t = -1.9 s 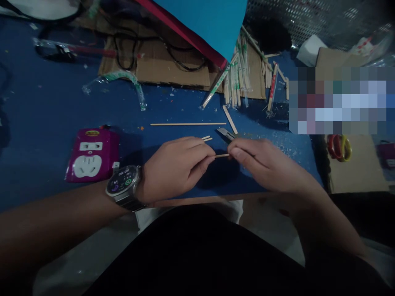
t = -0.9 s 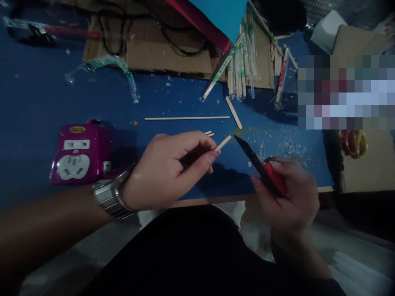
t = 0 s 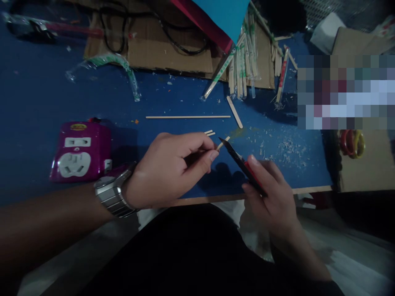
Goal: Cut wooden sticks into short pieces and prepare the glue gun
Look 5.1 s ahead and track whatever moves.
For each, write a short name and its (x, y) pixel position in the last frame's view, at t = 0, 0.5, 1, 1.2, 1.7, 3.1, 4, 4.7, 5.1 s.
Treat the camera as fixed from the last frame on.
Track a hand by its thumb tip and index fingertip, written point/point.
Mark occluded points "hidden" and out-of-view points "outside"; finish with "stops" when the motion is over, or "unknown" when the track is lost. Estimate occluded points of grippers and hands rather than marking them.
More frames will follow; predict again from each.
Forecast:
red and black utility knife: (247, 171) (238, 186) (232, 183) (231, 184) (231, 185) (227, 179) stops
short wooden stick: (221, 145) (220, 156) (219, 158) (219, 158) (217, 158) hidden hidden hidden hidden
left hand: (216, 152)/(211, 165) (212, 166)/(208, 169) (208, 168)/(205, 172) (209, 170)/(207, 168) (213, 189)/(214, 162) (221, 191)/(216, 158) (220, 192)/(217, 160) (220, 192)/(217, 160) (218, 193)/(214, 157)
right hand: (244, 183)/(249, 156) (235, 196)/(232, 169) (233, 195)/(226, 171) (233, 195)/(226, 170) (233, 194)/(229, 169) (230, 191)/(221, 165) (230, 192)/(225, 168) (233, 195)/(220, 171) (232, 191)/(223, 166)

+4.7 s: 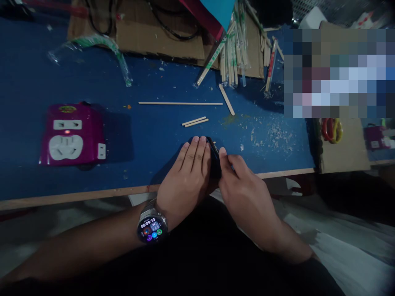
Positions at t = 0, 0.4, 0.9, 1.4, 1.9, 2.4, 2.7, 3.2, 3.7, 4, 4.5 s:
red and black utility knife: (219, 163) (219, 162) (223, 168) (218, 161) (224, 169) (218, 161) (224, 163) (244, 141) (246, 136) (253, 137) hidden
short wooden stick: hidden hidden (211, 146) hidden hidden hidden hidden (210, 145) (226, 145) (233, 121) (217, 122)
left hand: (214, 176)/(211, 145) (212, 177)/(208, 142) (216, 176)/(207, 143) (212, 176)/(208, 145) (214, 177)/(209, 146) (214, 177)/(210, 146) (214, 179)/(210, 147) (204, 152)/(202, 147) (220, 145)/(214, 147) (225, 123)/(216, 128) (217, 125)/(202, 139)
right hand: (226, 177)/(214, 157) (225, 174)/(217, 149) (227, 183)/(222, 159) (224, 176)/(209, 156) (229, 186)/(215, 161) (225, 177)/(213, 155) (230, 172)/(222, 148) (248, 147)/(243, 126) (254, 136)/(242, 141) (245, 103)/(255, 133) (219, 116)/(227, 136)

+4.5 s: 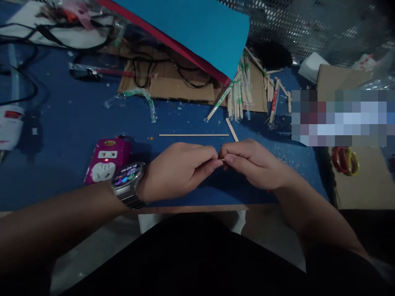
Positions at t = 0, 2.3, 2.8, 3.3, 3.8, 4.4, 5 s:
scissors with red and yellow handles: (344, 156) (379, 163) (324, 162) (240, 161) stops
short wooden stick: (221, 160) (217, 157) (202, 136) (204, 137) (210, 144) stops
left hand: (220, 162)/(207, 172) (210, 159)/(210, 172) (203, 141)/(207, 152) (200, 139)/(209, 152) (206, 148)/(210, 159) stops
right hand: (222, 157)/(229, 171) (375, 160)/(367, 160) unknown

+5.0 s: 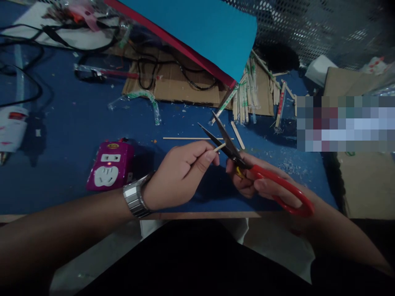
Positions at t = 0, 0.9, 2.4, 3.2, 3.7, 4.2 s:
scissors with red and yellow handles: (248, 169) (252, 166) (255, 166) (256, 160) (248, 165) (246, 167)
short wooden stick: (218, 149) (220, 149) (221, 154) (216, 142) (216, 141) (219, 144)
left hand: (213, 151)/(216, 165) (216, 149)/(215, 166) (221, 155)/(217, 170) (214, 146)/(216, 158) (215, 147)/(216, 153) (217, 149)/(216, 157)
right hand: (252, 183)/(231, 171) (269, 178)/(234, 176) (283, 176)/(241, 181) (247, 174)/(236, 146) (241, 181)/(233, 156) (239, 183)/(228, 161)

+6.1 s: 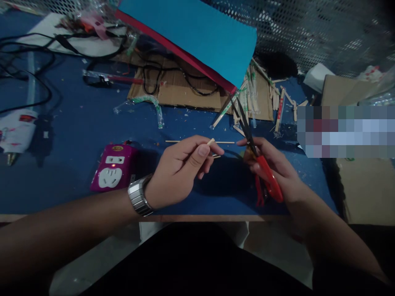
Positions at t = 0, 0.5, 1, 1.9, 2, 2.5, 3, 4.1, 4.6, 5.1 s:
scissors with red and yellow handles: (257, 155) (250, 164) (248, 167) (251, 168) (251, 168) (252, 167) (255, 171) (252, 169) stops
short wooden stick: (209, 144) (214, 149) (217, 154) (213, 153) (212, 153) (213, 154) (216, 156) stops
left hand: (213, 145)/(223, 154) (213, 150)/(222, 167) (217, 152)/(222, 173) (217, 155)/(220, 160) (216, 153)/(219, 164) (213, 153)/(217, 171) (215, 152)/(224, 174) (216, 152)/(216, 179) (222, 157)/(216, 174) (220, 161)/(220, 179)
right hand: (249, 165)/(238, 144) (248, 182)/(237, 150) (249, 185)/(236, 154) (252, 181)/(236, 153) (250, 181)/(234, 153) (253, 181)/(237, 152) (256, 182)/(236, 156) (249, 183)/(234, 158) (251, 182)/(240, 154) (255, 183)/(239, 158)

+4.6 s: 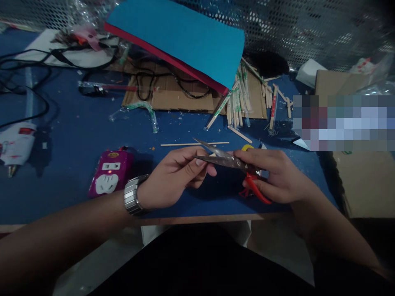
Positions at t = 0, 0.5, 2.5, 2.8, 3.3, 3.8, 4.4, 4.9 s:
scissors with red and yellow handles: (244, 166) (243, 169) hidden hidden (288, 169) stops
short wooden stick: (210, 156) (209, 159) (219, 179) (210, 164) (203, 166) stops
left hand: (211, 158)/(208, 175) (210, 162)/(213, 180) (218, 182)/(218, 176) (205, 164)/(214, 149) (198, 170)/(199, 150) (193, 166)/(195, 162) (191, 165)/(188, 167) (192, 162)/(187, 167)

